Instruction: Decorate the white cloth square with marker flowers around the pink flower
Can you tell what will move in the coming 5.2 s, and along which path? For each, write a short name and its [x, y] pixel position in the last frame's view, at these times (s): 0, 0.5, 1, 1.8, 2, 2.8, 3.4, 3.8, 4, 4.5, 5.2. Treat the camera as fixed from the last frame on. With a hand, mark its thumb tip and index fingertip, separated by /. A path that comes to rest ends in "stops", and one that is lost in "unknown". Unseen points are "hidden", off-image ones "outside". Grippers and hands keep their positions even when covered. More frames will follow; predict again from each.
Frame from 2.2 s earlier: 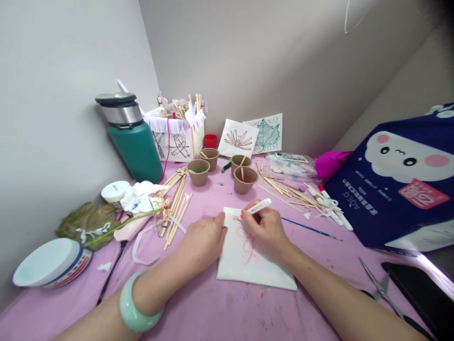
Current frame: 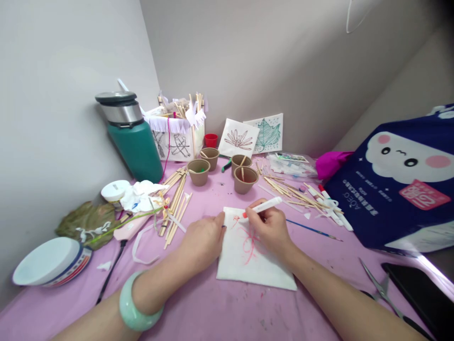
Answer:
white marker with orange tip: [262, 207] [259, 208] [259, 208] [258, 209] [258, 209] [254, 211] [258, 210] [255, 210] [254, 211] [253, 211] [259, 210]

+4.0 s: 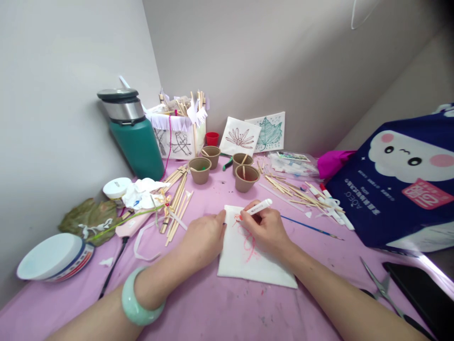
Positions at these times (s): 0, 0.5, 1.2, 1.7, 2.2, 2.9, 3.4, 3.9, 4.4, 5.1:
white marker with orange tip: [255, 209] [254, 210] [260, 208] [258, 209] [256, 210] [255, 212] [255, 211] [255, 211] [259, 210] [271, 199]
right hand: [244, 214]/[246, 220] [242, 214]/[242, 219] [247, 212]/[249, 217] [245, 215]/[247, 221] [244, 216]/[246, 222] [243, 217]/[245, 223] [243, 215]/[246, 221] [242, 216]/[244, 222] [246, 214]/[249, 220] [258, 200]/[258, 206]

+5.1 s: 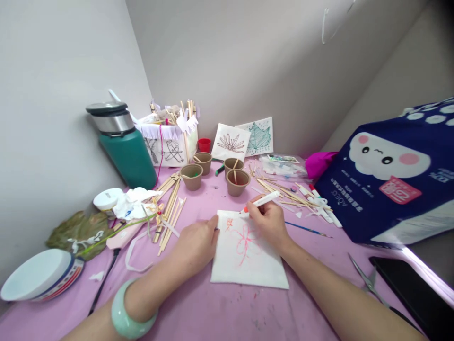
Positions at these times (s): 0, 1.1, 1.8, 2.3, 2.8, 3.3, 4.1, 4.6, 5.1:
white marker with orange tip: [260, 202] [277, 203] [279, 211] [278, 200] [280, 208] [278, 210] [277, 210] [275, 211] [273, 212]
left hand: [217, 230]/[217, 228] [216, 222]/[217, 223] [210, 218]/[213, 210] [211, 222]/[216, 217] [209, 222]/[215, 220] [210, 220]/[215, 220] [210, 220]/[217, 217] [210, 220]/[217, 212] [210, 220]/[217, 212]
right hand: [248, 203]/[249, 210] [263, 202]/[264, 211] [265, 207]/[266, 213] [265, 199]/[268, 206] [269, 207]/[271, 213] [266, 209]/[267, 214] [266, 209]/[266, 216] stops

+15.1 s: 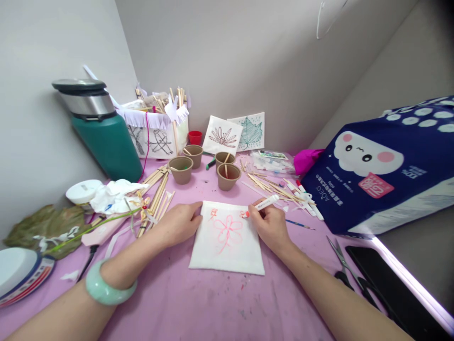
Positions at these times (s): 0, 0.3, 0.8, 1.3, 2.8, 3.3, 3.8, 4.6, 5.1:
white marker with orange tip: [261, 206] [261, 206] [262, 206] [264, 205] [264, 205] [262, 207] [273, 201] [271, 201] [267, 203]
left hand: [200, 216]/[204, 214] [200, 215]/[205, 213] [200, 215]/[205, 214] [200, 216]/[205, 213] [199, 216]/[204, 215] [200, 216]/[204, 214] [200, 216]/[204, 214] [200, 215]/[206, 205] [200, 215]/[207, 210]
right hand: [251, 206]/[252, 213] [250, 207]/[251, 214] [253, 206]/[254, 213] [255, 204]/[255, 211] [254, 206]/[256, 212] [253, 210]/[253, 215] [261, 202]/[262, 208] [260, 202]/[258, 209] [256, 206]/[256, 211]

